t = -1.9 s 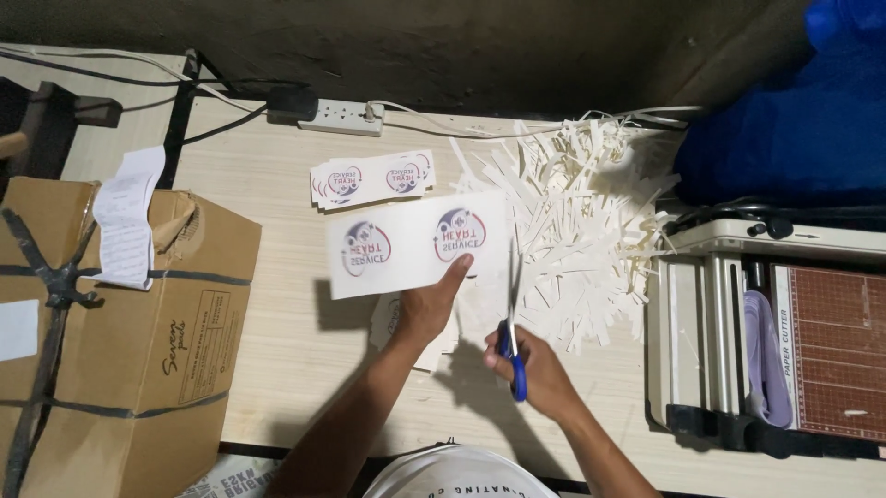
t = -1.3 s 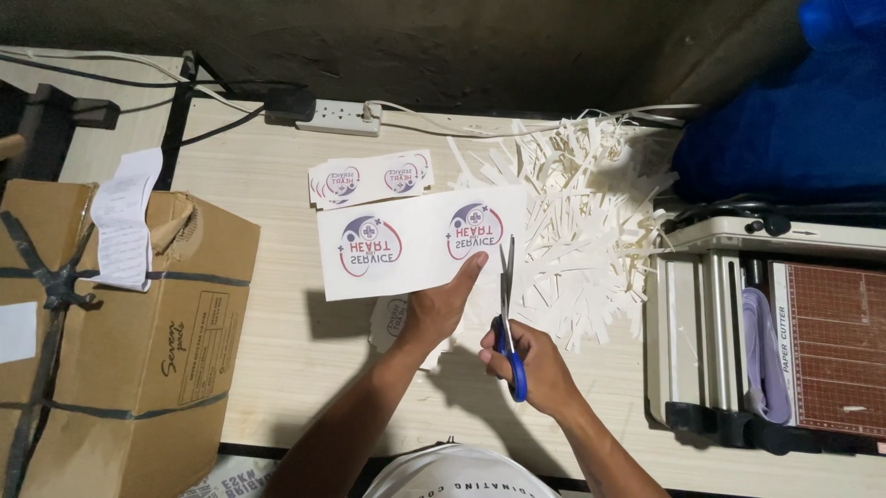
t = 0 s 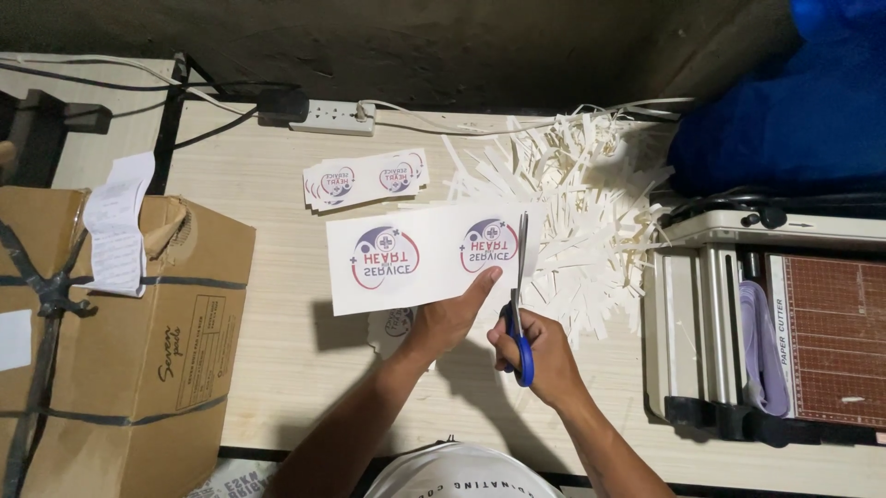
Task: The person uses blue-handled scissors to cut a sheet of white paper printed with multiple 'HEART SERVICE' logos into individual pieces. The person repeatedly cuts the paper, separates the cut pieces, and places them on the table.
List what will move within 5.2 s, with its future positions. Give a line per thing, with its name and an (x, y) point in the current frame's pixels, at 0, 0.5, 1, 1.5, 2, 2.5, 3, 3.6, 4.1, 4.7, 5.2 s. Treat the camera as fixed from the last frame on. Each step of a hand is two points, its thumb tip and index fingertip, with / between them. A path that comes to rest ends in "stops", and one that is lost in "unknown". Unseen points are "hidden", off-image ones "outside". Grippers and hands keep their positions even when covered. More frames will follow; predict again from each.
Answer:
blue-handled scissors: (518, 304) (520, 304) (521, 306) (564, 278) (533, 295) (500, 326) (504, 325) (503, 324) (506, 315) stops
white sheet with two logos: (432, 256) (437, 261) (438, 263) (507, 252) (476, 244) (460, 207) (462, 208) (461, 206) (469, 203) (472, 208) (466, 226)
left hand: (497, 273)/(491, 261) (499, 280)/(493, 269) (499, 285)/(493, 275) (491, 312)/(499, 294) (478, 274)/(455, 234) (467, 246)/(447, 211) (468, 248)/(450, 212) (469, 249)/(450, 211) (477, 259)/(459, 221) (476, 264)/(460, 223) (462, 255)/(440, 217)
right hand: (489, 331)/(497, 342) (491, 329)/(498, 340) (492, 331)/(503, 343) (526, 308)/(533, 311) (504, 322)/(505, 316) (480, 361)/(485, 357) (482, 360)/(485, 355) (483, 353)/(487, 363) (482, 345)/(488, 353) stops

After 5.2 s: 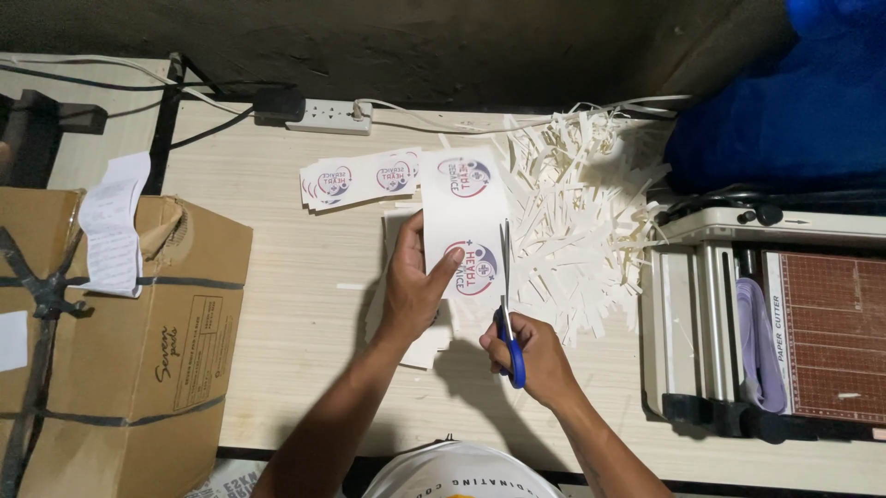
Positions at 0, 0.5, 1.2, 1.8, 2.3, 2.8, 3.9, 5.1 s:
blue-handled scissors: (505, 308) (506, 313) (511, 307) (519, 296) (529, 279) (530, 275) (595, 262) (503, 317)
white sheet with two logos: (465, 224) (467, 215) (473, 223) (482, 235) (493, 248) (494, 257) (482, 302) (418, 250)
left hand: (461, 253)/(439, 215) (466, 259)/(429, 203) (470, 269)/(435, 213) (476, 278)/(445, 221) (484, 293)/(459, 238) (483, 298)/(458, 243) (413, 271)/(452, 259) (479, 250)/(476, 242)
right hand: (485, 337)/(488, 345) (484, 343)/(488, 349) (482, 334)/(491, 341) (486, 324)/(492, 334) (498, 307)/(494, 308) (499, 304)/(494, 301) (553, 286)/(559, 284) (478, 349)/(485, 349)

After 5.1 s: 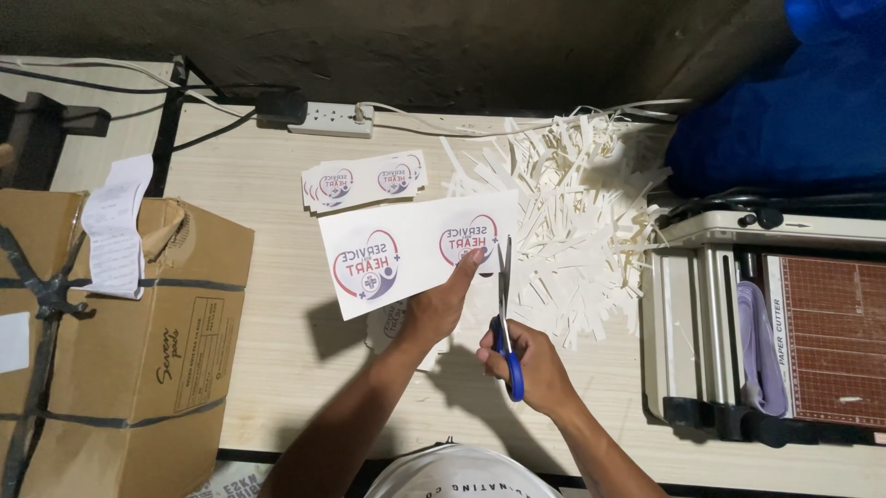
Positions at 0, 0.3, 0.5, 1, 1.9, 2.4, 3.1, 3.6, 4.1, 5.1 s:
blue-handled scissors: (504, 320) (503, 319) (504, 317) (515, 301) (543, 289) (565, 273) (498, 325) (499, 319) (505, 308) (521, 298)
white sheet with two logos: (419, 253) (420, 253) (420, 252) (434, 266) (435, 256) (497, 236) (460, 192) (466, 188) (480, 196) (496, 222)
left hand: (479, 253)/(477, 245) (481, 252)/(478, 247) (481, 253)/(479, 248) (495, 272)/(490, 263) (487, 279)/(487, 271) (504, 300)/(501, 283) (470, 248)/(464, 235) (476, 250)/(472, 237) (486, 261)/(479, 246) (496, 284)/(492, 270)
right hand: (479, 352)/(486, 352) (483, 349)/(485, 355) (481, 345)/(489, 356) (488, 332)/(493, 337) (515, 311)/(512, 300) (524, 296)/(528, 296) (474, 359)/(481, 354) (480, 350)/(483, 356) (481, 340)/(486, 346) (493, 324)/(497, 333)

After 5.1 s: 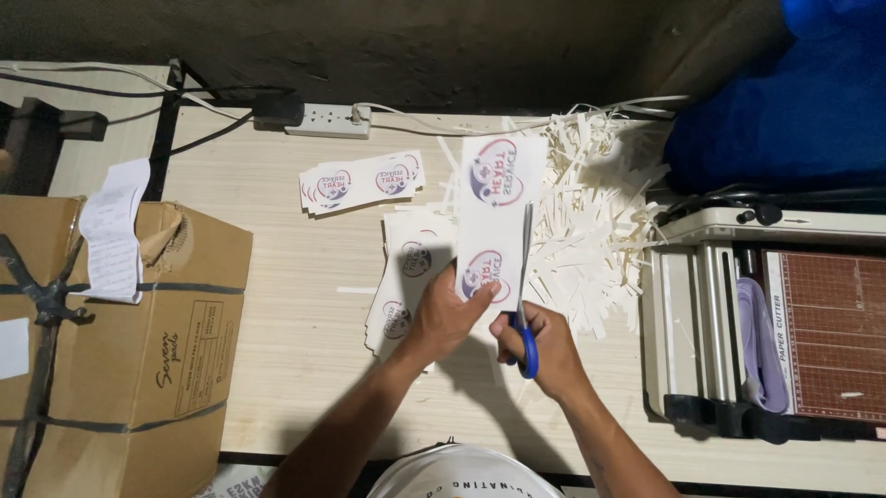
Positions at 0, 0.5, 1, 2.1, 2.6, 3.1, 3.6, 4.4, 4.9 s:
blue-handled scissors: (521, 297) (524, 291) (537, 276) (538, 270) (532, 299) (536, 291) (535, 284) (520, 309) (508, 332)
white sheet with two logos: (496, 221) (497, 232) (506, 248) (505, 254) (459, 273) (442, 283) (391, 225) (363, 187) (363, 187)
left hand: (496, 284)/(492, 270) (496, 294)/(492, 279) (503, 312)/(500, 285) (504, 316)/(499, 292) (465, 275)/(466, 272) (432, 272)/(436, 264) (363, 231)/(363, 216) (380, 247)/(366, 241) (399, 288)/(383, 276)
right hand: (493, 324)/(497, 332) (493, 321)/(496, 330) (503, 304)/(503, 308) (504, 299)/(502, 300) (501, 332)/(512, 333) (499, 316)/(504, 324) (512, 307)/(510, 310) (495, 329)/(502, 337) (484, 358)/(496, 364)

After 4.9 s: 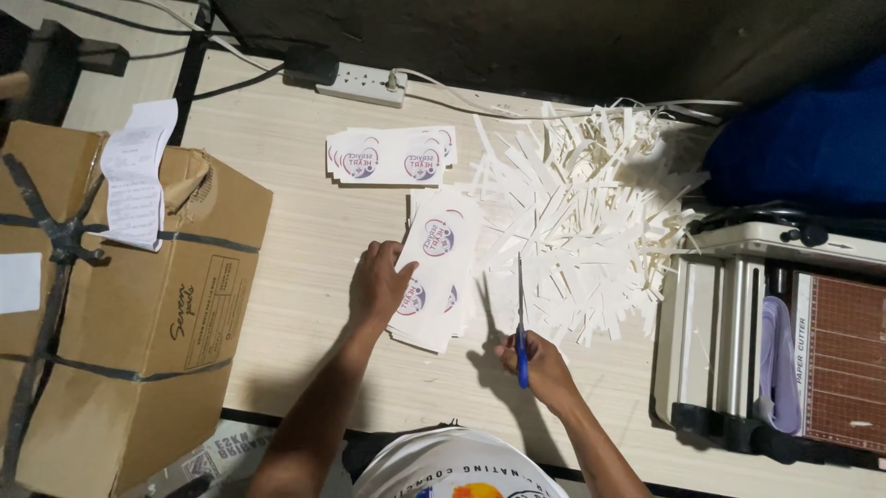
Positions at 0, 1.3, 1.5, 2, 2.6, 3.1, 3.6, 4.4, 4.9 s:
blue-handled scissors: (522, 324) (518, 346) (530, 350) (553, 353) (489, 393) (493, 375) (508, 372) (530, 353) (591, 338)
white sheet with two logos: (426, 267) (408, 339) (416, 346) (441, 380) (379, 314) (401, 297) (419, 294) (449, 300) (485, 299)
left hand: (416, 267)/(400, 253) (424, 361)/(422, 331) (444, 370)/(442, 344) (496, 399)/(490, 375) (454, 330)/(450, 308) (475, 320)/(475, 299) (492, 321)/(492, 300) (513, 333)/(513, 313) (496, 354)/(502, 325)
right hand: (495, 348)/(505, 354) (478, 370)/(481, 356) (491, 377)/(492, 362) (518, 391)/(516, 367) (451, 437)/(466, 415) (455, 407)/(463, 402) (470, 399)/(480, 413) (489, 375)/(497, 389) (537, 354)/(545, 340)

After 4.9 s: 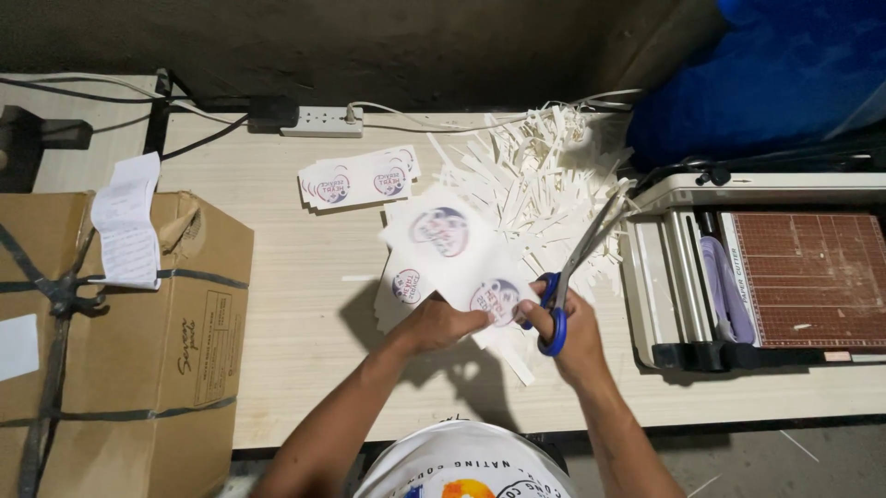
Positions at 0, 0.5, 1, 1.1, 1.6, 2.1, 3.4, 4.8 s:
blue-handled scissors: (563, 278) (528, 284) (487, 328) (489, 325) (488, 321) (489, 317) (498, 298) (509, 270)
white sheet with two logos: (468, 266) (470, 254) (438, 198) (441, 198) (442, 197) (447, 198) (466, 222) (476, 239)
left hand: (488, 314)/(487, 292) (478, 283)/(466, 264) (453, 242)/(445, 216) (455, 243)/(446, 217) (457, 242)/(448, 215) (459, 246)/(450, 217) (470, 269)/(456, 242) (477, 289)/(466, 261)
right hand: (522, 303)/(526, 293) (494, 307)/(502, 307) (467, 360)/(471, 360) (473, 360)/(472, 358) (467, 352)/(472, 361) (465, 349)/(475, 360) (470, 325)/(477, 334) (478, 295)/(480, 306)

